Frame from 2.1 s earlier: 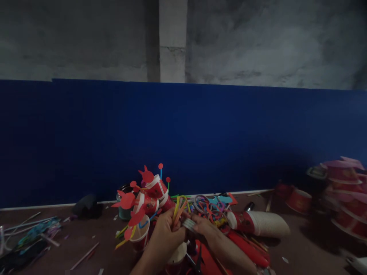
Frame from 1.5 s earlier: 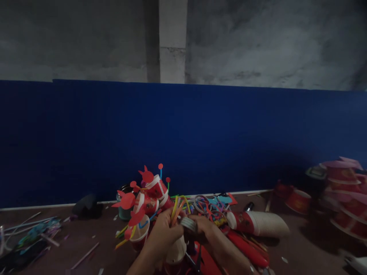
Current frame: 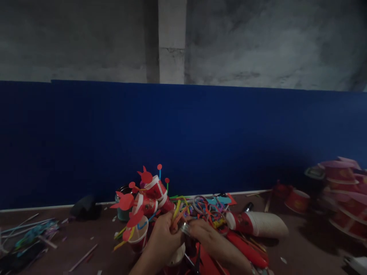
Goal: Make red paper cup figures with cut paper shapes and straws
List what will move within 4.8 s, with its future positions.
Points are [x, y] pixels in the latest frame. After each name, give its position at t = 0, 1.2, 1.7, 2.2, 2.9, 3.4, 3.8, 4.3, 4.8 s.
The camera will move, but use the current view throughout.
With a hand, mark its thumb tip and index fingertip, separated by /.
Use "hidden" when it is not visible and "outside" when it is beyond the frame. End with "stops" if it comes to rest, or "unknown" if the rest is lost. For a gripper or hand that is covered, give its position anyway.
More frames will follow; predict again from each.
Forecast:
bunch of yellow and orange straws: [176, 215] [172, 212] [172, 211] [172, 211] [174, 213] [170, 211] stops
roll of clear tape: [186, 228] [186, 222] [185, 219] [185, 220] [188, 223] [185, 222] [185, 222] [186, 223] [184, 218]
left hand: [184, 231]/[185, 225] [184, 211]/[183, 214] [183, 211]/[182, 210] [183, 211]/[180, 214] [187, 217]/[184, 218] [179, 210]/[181, 213] [184, 214]/[180, 216] [183, 214]/[182, 217] [178, 208]/[181, 209]
right hand: [186, 228]/[187, 242] [184, 221]/[181, 230] [184, 219]/[187, 228] [190, 225]/[188, 229] [191, 226]/[192, 235] [189, 225]/[184, 230] [189, 222]/[194, 236] [190, 223]/[195, 237] [188, 219]/[184, 228]

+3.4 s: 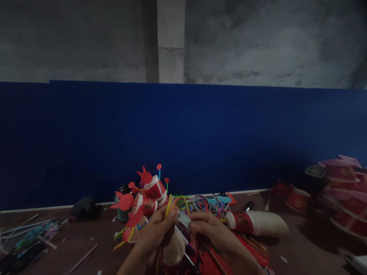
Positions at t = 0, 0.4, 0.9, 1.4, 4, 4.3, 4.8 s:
left hand: [179, 209]/[180, 213] [183, 214]/[179, 216] [182, 214]/[181, 216] [178, 207]/[181, 209] [187, 218]/[186, 210] [189, 221]/[186, 215] [184, 218]/[182, 212]
right hand: [189, 225]/[184, 230] [188, 221]/[193, 235] [189, 223]/[194, 237] [188, 219]/[184, 228] [188, 225]/[185, 231] [193, 226]/[188, 234] [192, 225]/[182, 229]

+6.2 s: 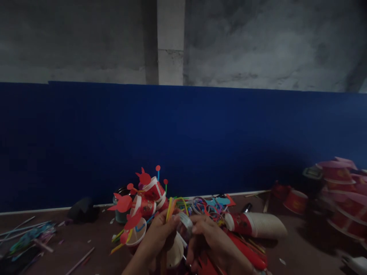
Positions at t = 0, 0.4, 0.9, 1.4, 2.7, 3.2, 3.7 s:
left hand: [181, 215]/[181, 213] [184, 217]/[182, 214] [181, 217]/[180, 212] [186, 222]/[183, 215] [178, 213]/[177, 209] stops
right hand: [191, 230]/[178, 232] [186, 224]/[186, 233] [185, 217]/[182, 229] [186, 217]/[184, 234] [189, 221]/[183, 230] [191, 226]/[178, 232] [189, 223]/[177, 226]

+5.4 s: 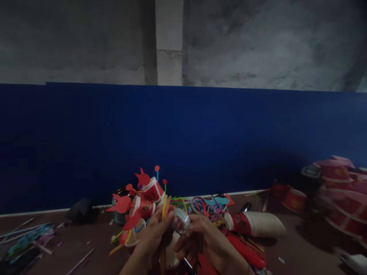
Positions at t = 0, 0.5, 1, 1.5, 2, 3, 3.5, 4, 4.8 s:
bunch of yellow and orange straws: hidden [166, 212] [165, 211] [163, 211] [172, 218] [170, 213] [180, 213] stops
right hand: [188, 230]/[175, 228] [187, 232]/[174, 223] [187, 225]/[173, 221] [182, 223]/[182, 225] [184, 227]/[181, 228] [189, 216]/[185, 224] [188, 213]/[186, 225] [189, 214]/[186, 226] [187, 217]/[185, 228]

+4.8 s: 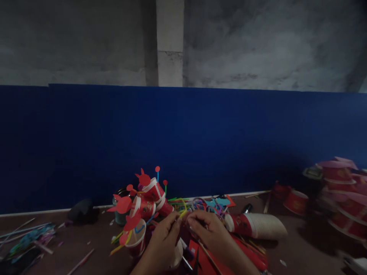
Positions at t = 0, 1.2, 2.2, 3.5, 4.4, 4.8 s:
roll of clear tape: hidden hidden [192, 228] [190, 220] [188, 218] [187, 218]
left hand: [183, 218]/[184, 228] [183, 220]/[187, 229] [190, 221]/[185, 238] [197, 231]/[192, 254] [197, 229]/[193, 247] [193, 226]/[187, 239]

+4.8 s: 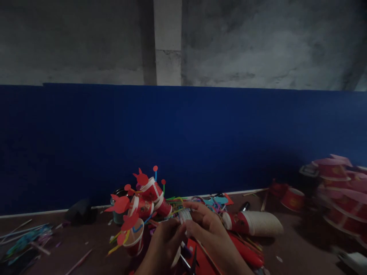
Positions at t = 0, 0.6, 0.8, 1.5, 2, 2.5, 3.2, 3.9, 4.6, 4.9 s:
bunch of yellow and orange straws: [177, 219] [175, 216] [176, 217] [178, 218] [161, 234] [141, 252] [176, 217] [179, 220] stops
roll of clear tape: [185, 217] [184, 225] [186, 226] [186, 230] [186, 225] [183, 226] [187, 228] stops
left hand: [190, 224]/[185, 237] [181, 215]/[177, 227] [181, 218]/[177, 230] [183, 217]/[179, 223] [178, 226]/[183, 211] [169, 228]/[179, 215] [178, 214]/[179, 219] [178, 214]/[175, 225] [186, 225]/[187, 230] [181, 222]/[184, 225]
right hand: [184, 221]/[181, 206] [184, 230]/[179, 217] [188, 232]/[181, 218] [190, 240]/[178, 219] [183, 228]/[176, 220] [183, 233]/[181, 205] [186, 231]/[180, 213] [187, 235]/[178, 219] [188, 232]/[180, 207] [185, 232]/[180, 212]

